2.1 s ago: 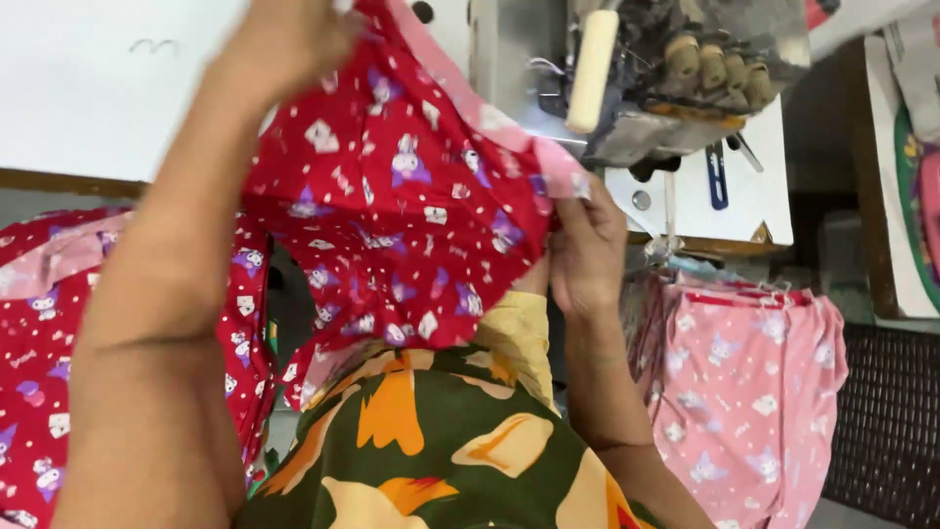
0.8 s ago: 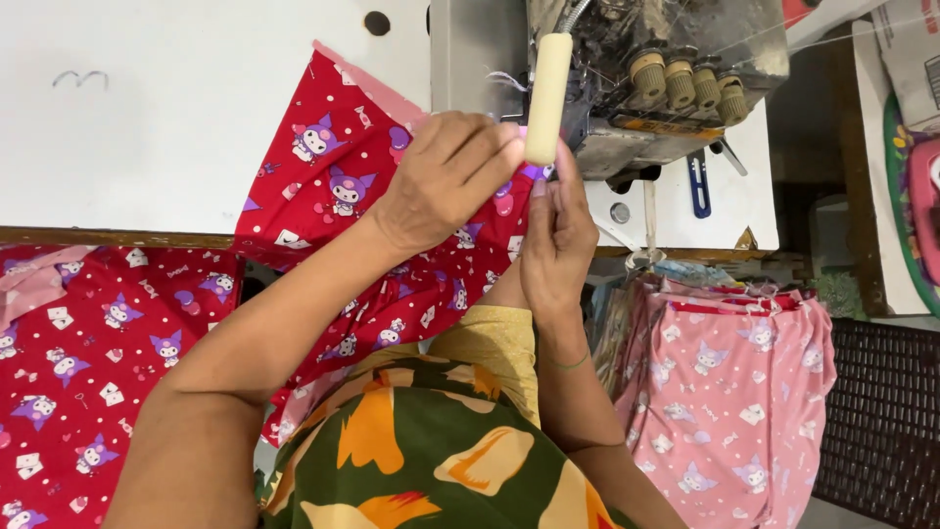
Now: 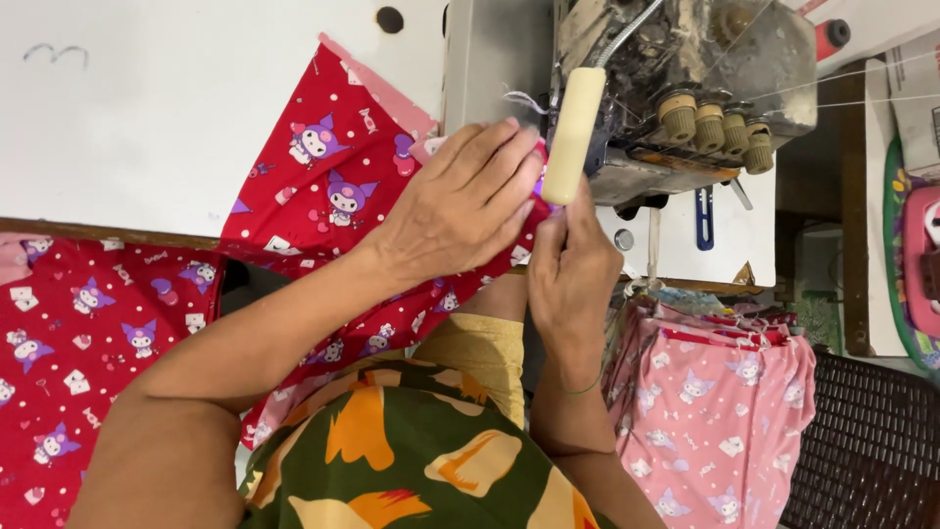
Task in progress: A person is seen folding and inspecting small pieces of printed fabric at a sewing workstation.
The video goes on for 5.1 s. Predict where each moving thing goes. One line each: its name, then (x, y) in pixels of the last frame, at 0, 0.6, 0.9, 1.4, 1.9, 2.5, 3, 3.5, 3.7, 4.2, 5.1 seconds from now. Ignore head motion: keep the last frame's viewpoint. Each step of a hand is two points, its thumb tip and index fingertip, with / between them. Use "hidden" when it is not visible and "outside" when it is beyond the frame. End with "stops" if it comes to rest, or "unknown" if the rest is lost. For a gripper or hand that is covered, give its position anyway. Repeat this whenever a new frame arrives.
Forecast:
red cartoon-print fabric panel: (367, 213) (305, 288) (305, 288) (305, 288) (305, 288) (305, 288) (305, 288) (305, 288) (305, 288) (420, 344) (444, 341)
red cartoon-print fabric panel with pink reverse: (81, 345) (81, 345) (81, 345) outside outside outside hidden (505, 367) (544, 396) (637, 345) (713, 308)
left hand: (532, 205)/(545, 157) (343, 352)/(352, 335) (176, 295)/(146, 283) (29, 286)/(19, 263) unknown
right hand: (559, 214)/(570, 164) (521, 315)/(527, 298) (431, 365)/(435, 343) (385, 380)/(389, 357) (272, 438)/(257, 397) (175, 408)/(141, 405) outside/(493, 478) (568, 266)/(557, 260) (573, 252)/(543, 271) (535, 282)/(525, 280) (598, 245)/(599, 261)

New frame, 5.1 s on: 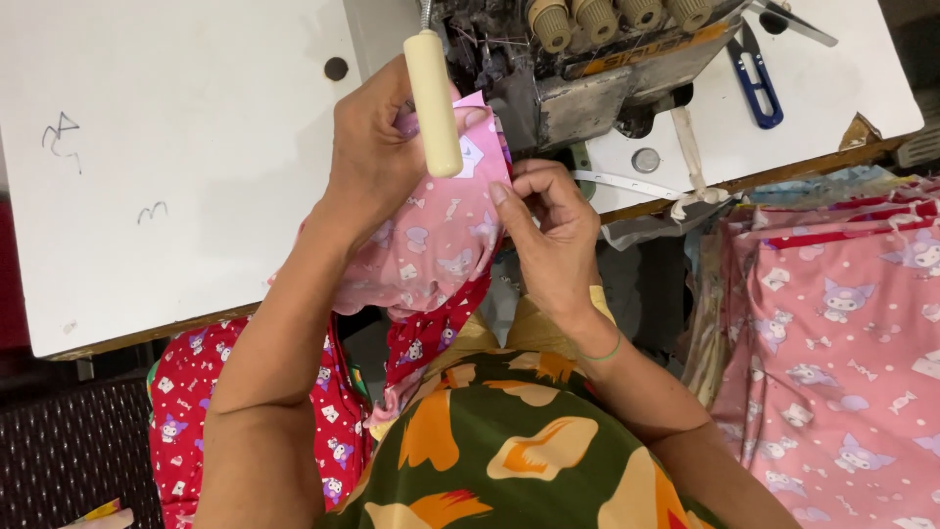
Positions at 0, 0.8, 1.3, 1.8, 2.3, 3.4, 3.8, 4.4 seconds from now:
red cartoon-print fabric panel: (433, 326) (428, 325) (427, 329) (430, 328) (421, 334) (420, 327) (424, 315) (471, 249)
red cartoon-print fabric panel with pink reverse: (426, 235) (429, 232) (440, 234) (427, 249) (335, 228) (383, 245) (392, 239) (364, 244)
left hand: (482, 118)/(444, 104) (470, 140)/(470, 108) (487, 143)/(471, 126) (472, 125)/(457, 88) (444, 174)/(450, 161) (416, 161)/(423, 138) (392, 161)/(401, 135) (411, 304)/(399, 290)
right hand: (499, 189)/(509, 205) (501, 223)/(508, 236) (512, 220)/(519, 237) (500, 225)/(485, 140) (488, 230)/(470, 134) (470, 197)/(497, 167) (464, 193)/(492, 181) (434, 287)/(440, 271)

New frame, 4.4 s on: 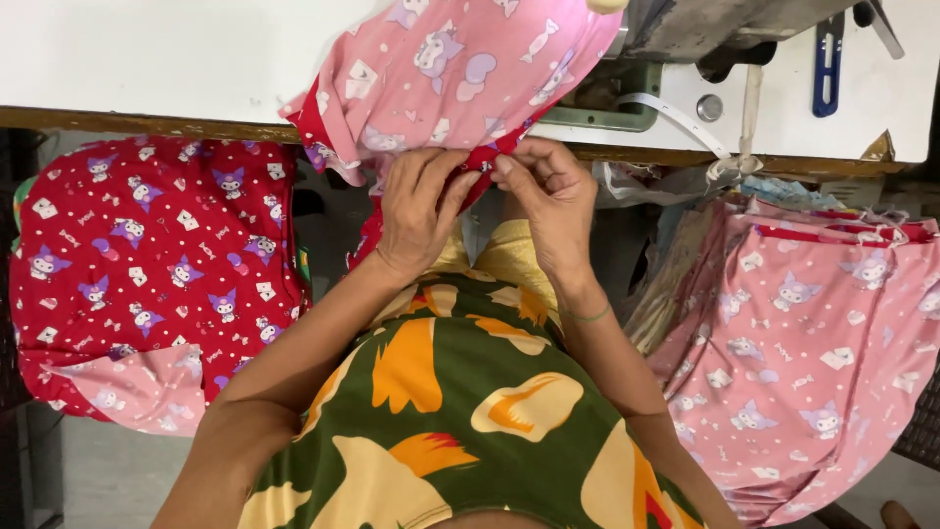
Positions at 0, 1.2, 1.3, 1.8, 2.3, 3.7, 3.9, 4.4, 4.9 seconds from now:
red cartoon-print fabric panel: (492, 151) (482, 231) (481, 230) (489, 207) (499, 202) (428, 232) (424, 229) (435, 235) (428, 243)
red cartoon-print fabric panel with pink reverse: (441, 81) (457, 94) (455, 94) (453, 94) (447, 93) (500, 95) (499, 97) (459, 98) (469, 92)
left hand: (471, 172)/(466, 151) (471, 201)/(475, 195) (469, 202)/(473, 194) (466, 211)/(472, 203) (465, 227)/(474, 206) (565, 255)/(584, 251) (569, 251)/(583, 246) (382, 156)/(339, 160) (370, 168)/(358, 110)
right hand: (502, 161)/(512, 145) (504, 202)/(509, 186) (506, 203)/(512, 185) (488, 216)/(489, 194) (494, 215)/(492, 201) (569, 208)/(570, 192) (577, 204)/(571, 191) (572, 193)/(591, 194) (586, 184)/(621, 159)

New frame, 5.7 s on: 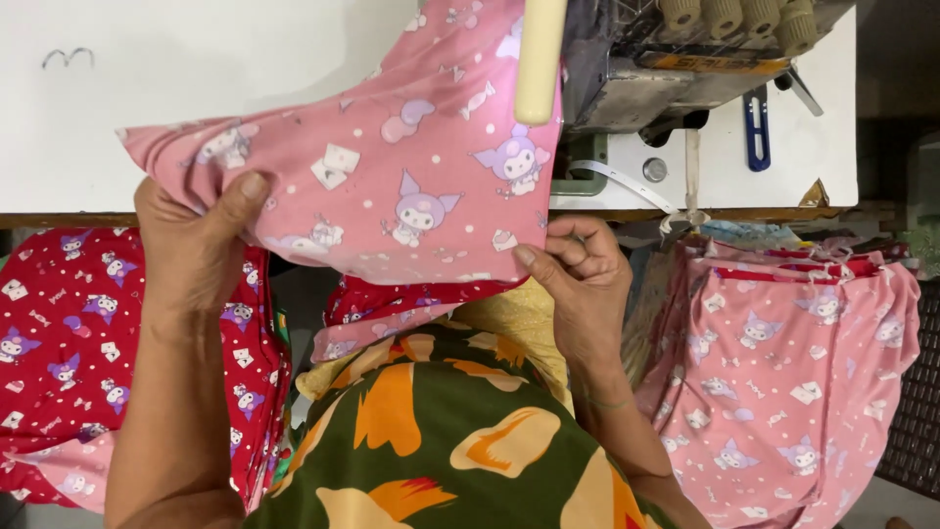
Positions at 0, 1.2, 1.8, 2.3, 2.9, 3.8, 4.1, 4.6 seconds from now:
red cartoon-print fabric panel: (397, 301) hidden (475, 202) (430, 227) (447, 213) (477, 190) (486, 185) (489, 189)
red cartoon-print fabric panel with pink reverse: (404, 176) hidden (358, 143) (388, 145) (348, 158) (351, 148) (353, 146) (373, 137)
white label ribbon: (624, 182) (595, 170) (594, 154) (574, 180) (544, 218) (564, 159) (571, 172) (563, 194)
right hand: (521, 252)/(550, 230) (608, 155)/(609, 148) (612, 163)/(616, 161) (589, 204)/(590, 181) (591, 225)/(598, 210) (579, 189)/(580, 179) (590, 198)/(590, 195) (587, 209)/(590, 205)

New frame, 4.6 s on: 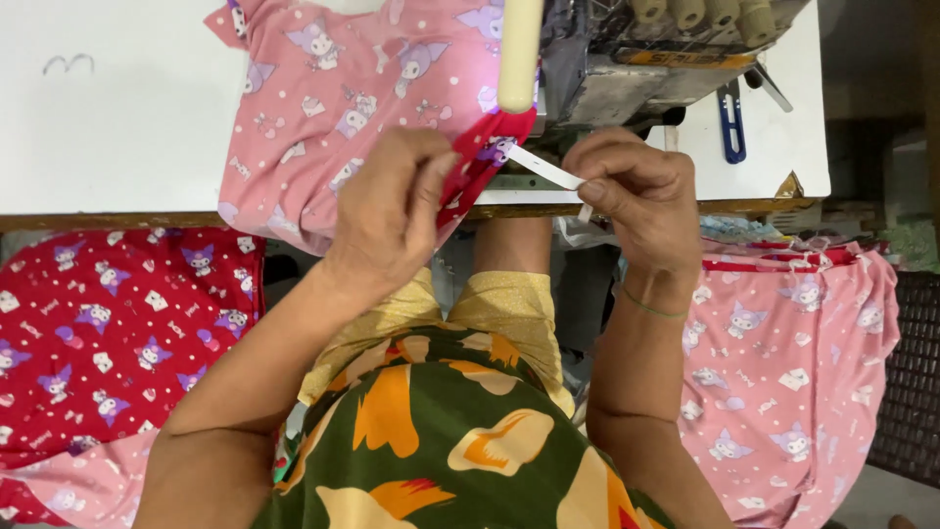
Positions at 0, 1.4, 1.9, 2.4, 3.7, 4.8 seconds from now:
red cartoon-print fabric panel: (477, 159) hidden (555, 138) (530, 148) (527, 187) (532, 148)
red cartoon-print fabric panel with pink reverse: (367, 110) (402, 110) (406, 112) (393, 121) (398, 139) (372, 120)
white label ribbon: (548, 170) (584, 176) (583, 173) (571, 163) stops
left hand: (444, 161)/(457, 159) (557, 188)/(562, 171) (530, 200)/(551, 182) (503, 203)/(515, 186) (510, 232)/(526, 225) (484, 240)/(518, 223)
right hand: (570, 178)/(573, 174) (571, 106)/(584, 131) (576, 105)/(587, 131) (577, 156)/(580, 149) (507, 226)/(516, 212) (531, 210)/(532, 208)

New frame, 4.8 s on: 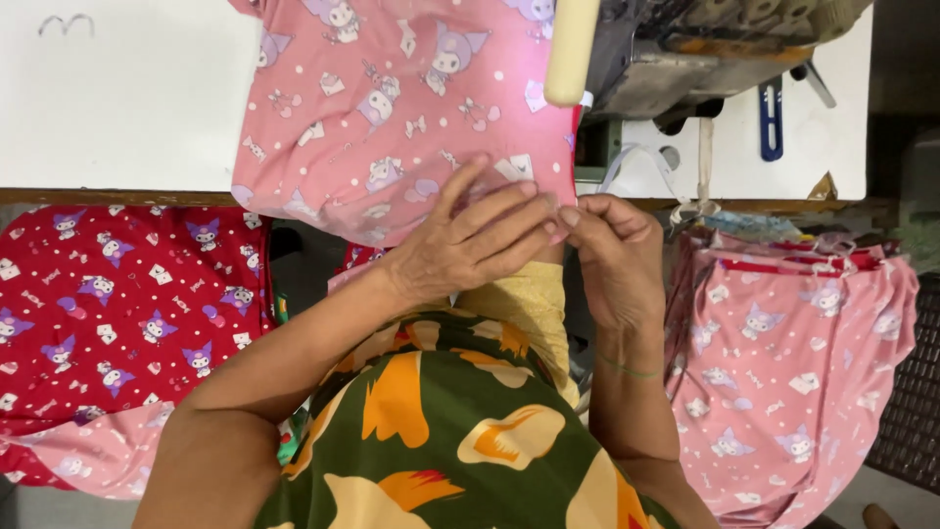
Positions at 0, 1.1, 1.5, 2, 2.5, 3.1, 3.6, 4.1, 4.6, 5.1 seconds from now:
red cartoon-print fabric panel: (573, 147) (407, 215) (511, 55) (451, 166) (464, 179) (309, 303) (303, 309) (309, 325) (315, 339) (319, 351)
red cartoon-print fabric panel with pink reverse: (404, 110) (379, 77) (357, 79) (345, 125) (363, 183) (357, 184) (343, 190) (273, 210) (575, 435) (575, 343)
blue thread snips: (771, 119) (771, 119) (766, 107) (780, 109) (609, 125) (586, 134) (546, 122) (711, 174) (579, 433) hidden
left hand: (519, 246)/(556, 229) (513, 124)/(533, 73) (515, 65)/outside (412, 24)/outside (438, 66)/(418, 77) (457, 136)/(443, 120) (420, 151)/(407, 129) (489, 300)/(475, 312) (434, 352)/(453, 394) (163, 279)/(170, 256)
right hand: (564, 210)/(564, 207) (579, 83)/(589, 135) (757, 86)/(759, 97) (779, 140)/(777, 144) (579, 135)/(612, 111) (559, 129)/(573, 116) (528, 121)/(542, 129) (708, 191)/(732, 161) (903, 483)/(919, 428) unknown

